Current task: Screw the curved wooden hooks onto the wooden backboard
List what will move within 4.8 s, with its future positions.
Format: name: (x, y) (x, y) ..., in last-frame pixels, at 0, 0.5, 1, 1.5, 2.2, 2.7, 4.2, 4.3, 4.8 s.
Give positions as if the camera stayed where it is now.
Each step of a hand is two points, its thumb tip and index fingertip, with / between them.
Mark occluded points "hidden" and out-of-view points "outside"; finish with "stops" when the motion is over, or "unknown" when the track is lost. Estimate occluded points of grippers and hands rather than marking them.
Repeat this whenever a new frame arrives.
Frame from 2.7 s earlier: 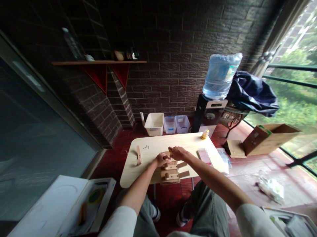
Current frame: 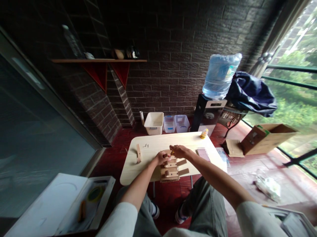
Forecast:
right hand: (172, 154)/(171, 149) (170, 152)/(170, 148) (170, 153)/(170, 149) (172, 153)/(171, 151) (173, 153)/(175, 150) (176, 153)/(178, 151) (171, 153)/(171, 151) stops

